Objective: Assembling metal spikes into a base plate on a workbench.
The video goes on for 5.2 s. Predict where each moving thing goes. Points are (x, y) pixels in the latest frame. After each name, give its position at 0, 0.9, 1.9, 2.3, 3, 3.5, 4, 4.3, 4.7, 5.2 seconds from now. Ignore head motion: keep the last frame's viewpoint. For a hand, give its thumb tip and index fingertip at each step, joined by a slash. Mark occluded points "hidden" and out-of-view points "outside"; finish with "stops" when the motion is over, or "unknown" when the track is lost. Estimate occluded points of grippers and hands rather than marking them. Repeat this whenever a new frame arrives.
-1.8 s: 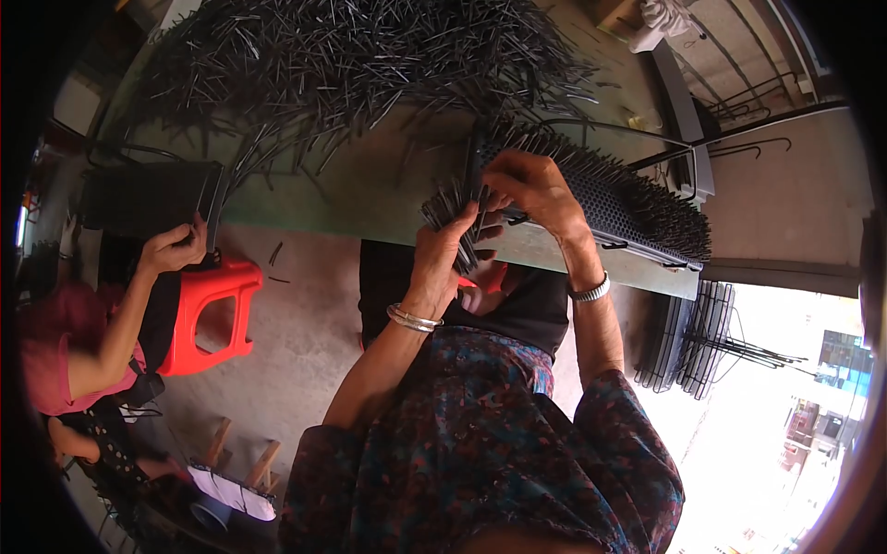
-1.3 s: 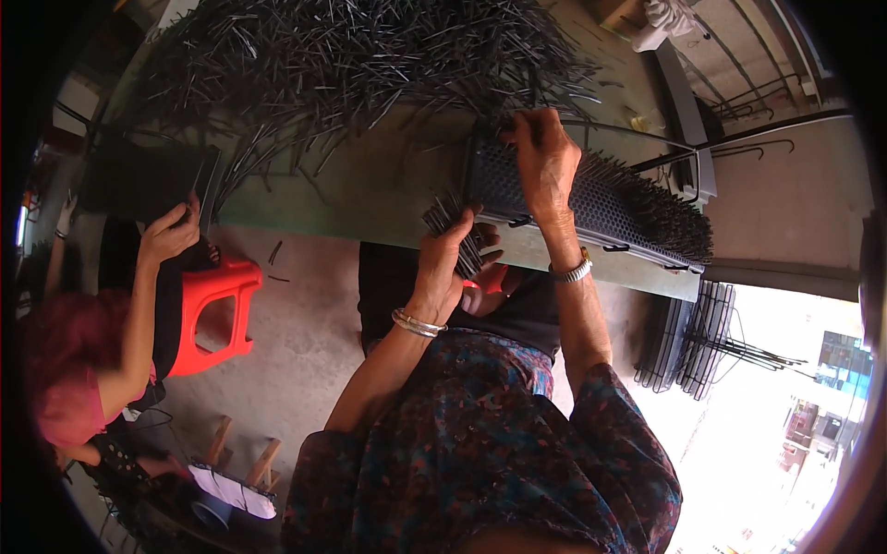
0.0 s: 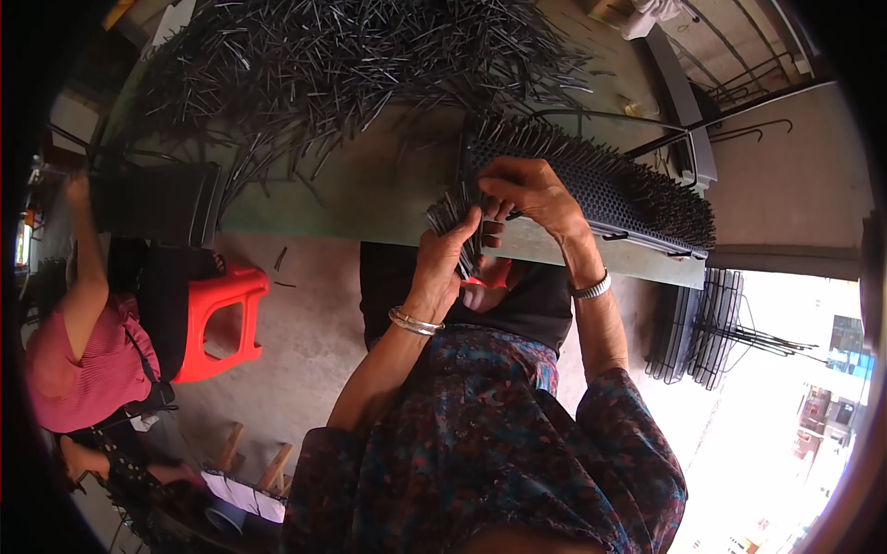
bundle of black metal spikes: (455, 222) (456, 222) (467, 221) (468, 220) (479, 225) stops
left hand: (479, 209)/(483, 212) (472, 208)/(481, 211) (493, 215)/(493, 211) (496, 211)/(498, 208) (495, 207)/(505, 213) stops
right hand: (485, 182)/(481, 185) (496, 128)/(496, 116) (498, 188)/(498, 187) (500, 188)/(498, 186) (530, 120)/(535, 118) (521, 123)/(526, 118) (516, 129)/(518, 122) (511, 139)/(509, 128) (520, 135)/(519, 125) (518, 136)/(517, 122)

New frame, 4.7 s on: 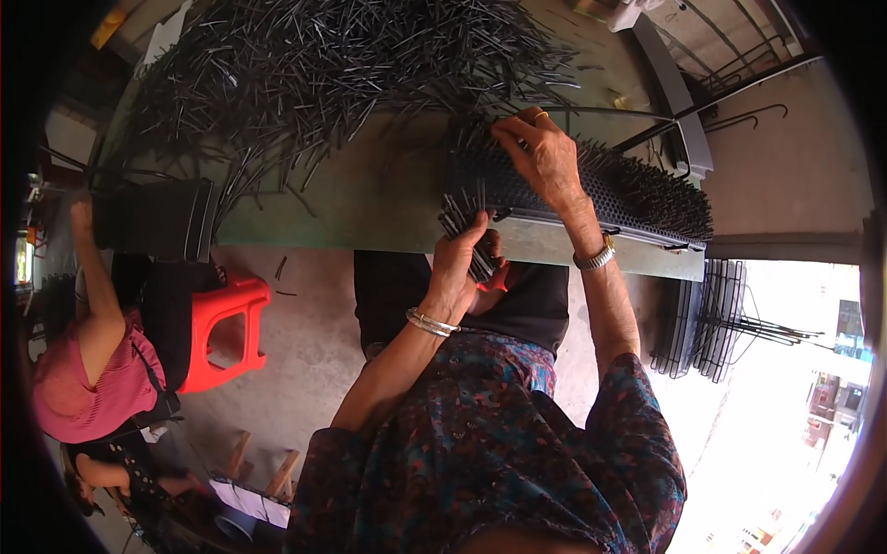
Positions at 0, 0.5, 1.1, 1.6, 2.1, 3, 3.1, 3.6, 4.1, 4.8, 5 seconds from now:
bundle of black metal spikes: (467, 227) (467, 227) (473, 223) (477, 224) (472, 228) (478, 228) (479, 227) (479, 228) (494, 225) stops
left hand: (483, 211)/(493, 218) (480, 211)/(490, 217) (495, 212)/(499, 214) (494, 208)/(501, 218) (490, 214)/(497, 218) (497, 214)/(502, 220) (502, 216)/(507, 222) (501, 216)/(507, 224) (518, 216)/(521, 222) (509, 212)/(517, 221) (508, 216)/(516, 226)
right hand: (503, 135)/(502, 125) (502, 137)/(500, 122) (502, 187)/(497, 190) (534, 128)/(531, 124) (517, 140)/(515, 128) (551, 138)/(557, 135) (546, 133)/(552, 129) (524, 133)/(530, 127) (520, 192)/(517, 194) (571, 145)/(569, 142) (567, 139)/(567, 135)

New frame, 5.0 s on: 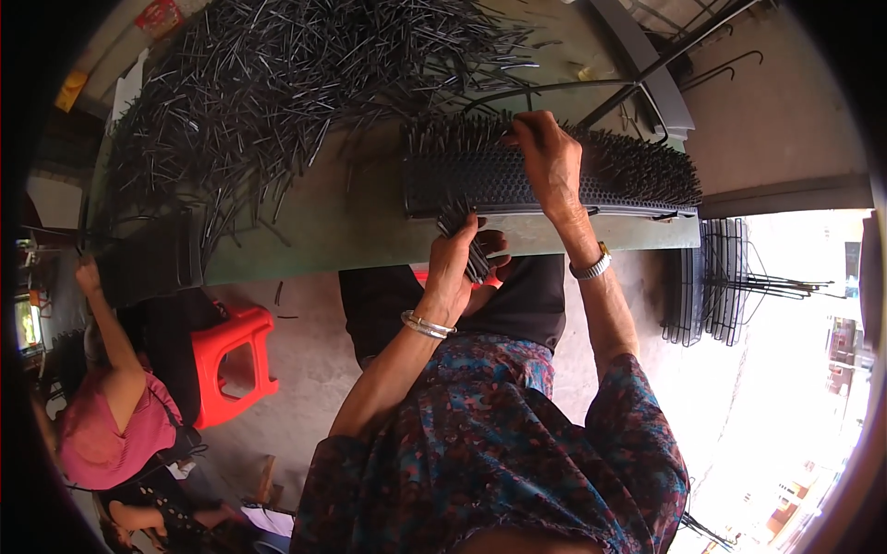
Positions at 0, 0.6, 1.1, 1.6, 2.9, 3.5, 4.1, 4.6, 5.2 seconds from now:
bundle of black metal spikes: (462, 230) (465, 228) (465, 227) (469, 227) (482, 223) (481, 220) (492, 223) (491, 218) (497, 234)
left hand: (475, 214)/(486, 223) (477, 217)/(487, 221) (479, 213)/(488, 217) (486, 210)/(496, 213) (496, 215)/(504, 218) (501, 207)/(509, 211) (516, 216)/(520, 217) (515, 210)/(521, 219) (512, 210)/(525, 218)
right hand: (522, 123)/(522, 119) (510, 129)/(509, 123) (496, 137)/(494, 126) (501, 139)/(510, 123) (523, 135)/(522, 125) (514, 163)/(514, 150) (515, 189)/(513, 188) (518, 186)/(516, 187) (558, 126)/(556, 123)

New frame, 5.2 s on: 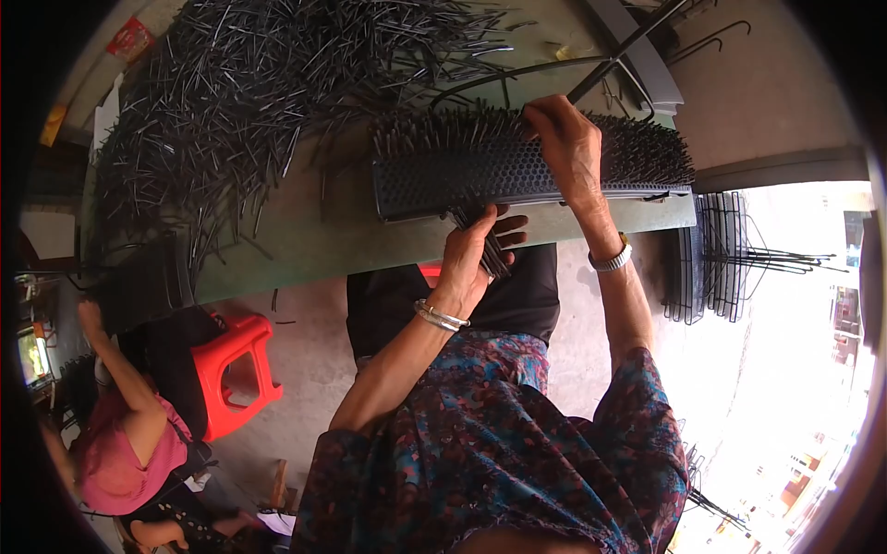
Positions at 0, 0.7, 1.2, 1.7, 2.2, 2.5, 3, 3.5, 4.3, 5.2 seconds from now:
right hand: (533, 112)/(532, 109) (526, 108)/(525, 103) (520, 110)/(517, 102) (503, 128)/(500, 117) (504, 131)/(501, 121) (503, 121)/(501, 109) (522, 137)/(521, 126) (509, 124)/(514, 120) (514, 122)/(520, 117) (520, 185)/(517, 186)

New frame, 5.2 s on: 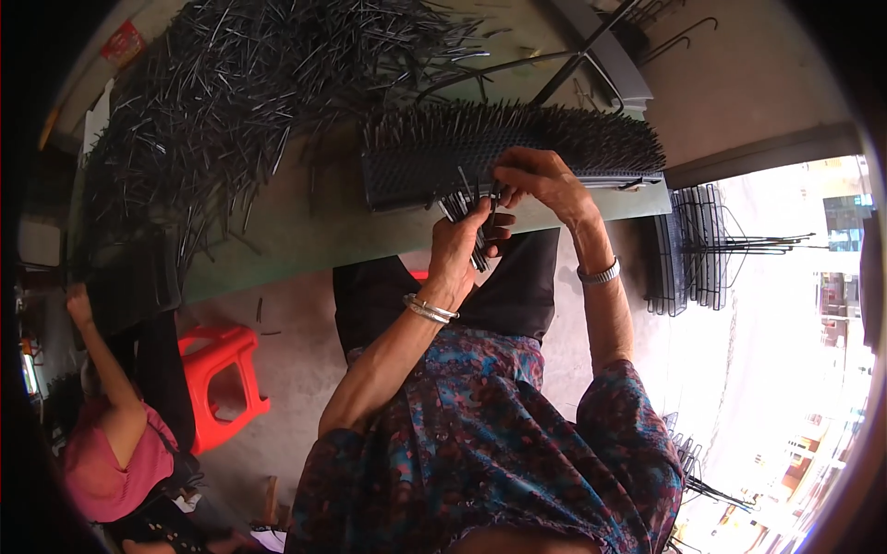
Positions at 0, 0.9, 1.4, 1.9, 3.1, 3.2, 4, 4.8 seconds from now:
right hand: (501, 172)/(497, 175) (506, 120)/(504, 110) (491, 167)/(488, 158) (507, 169)/(501, 168) (521, 119)/(520, 110) (522, 118)/(520, 109) (516, 119)/(520, 107) (534, 144)/(530, 149)

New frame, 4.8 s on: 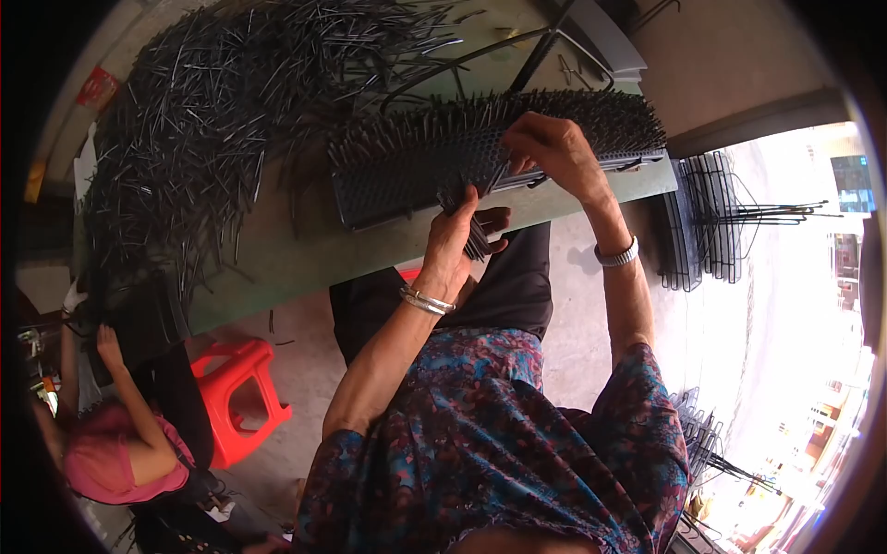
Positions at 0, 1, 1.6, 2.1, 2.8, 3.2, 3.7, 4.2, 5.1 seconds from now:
right hand: (515, 137)/(511, 143) (516, 98)/(513, 93) (506, 104)/(504, 94) (486, 163)/(482, 162) (507, 162)/(501, 164) (550, 98)/(547, 94) (543, 99)/(540, 95) (539, 102)/(536, 96) (513, 131)/(516, 124)

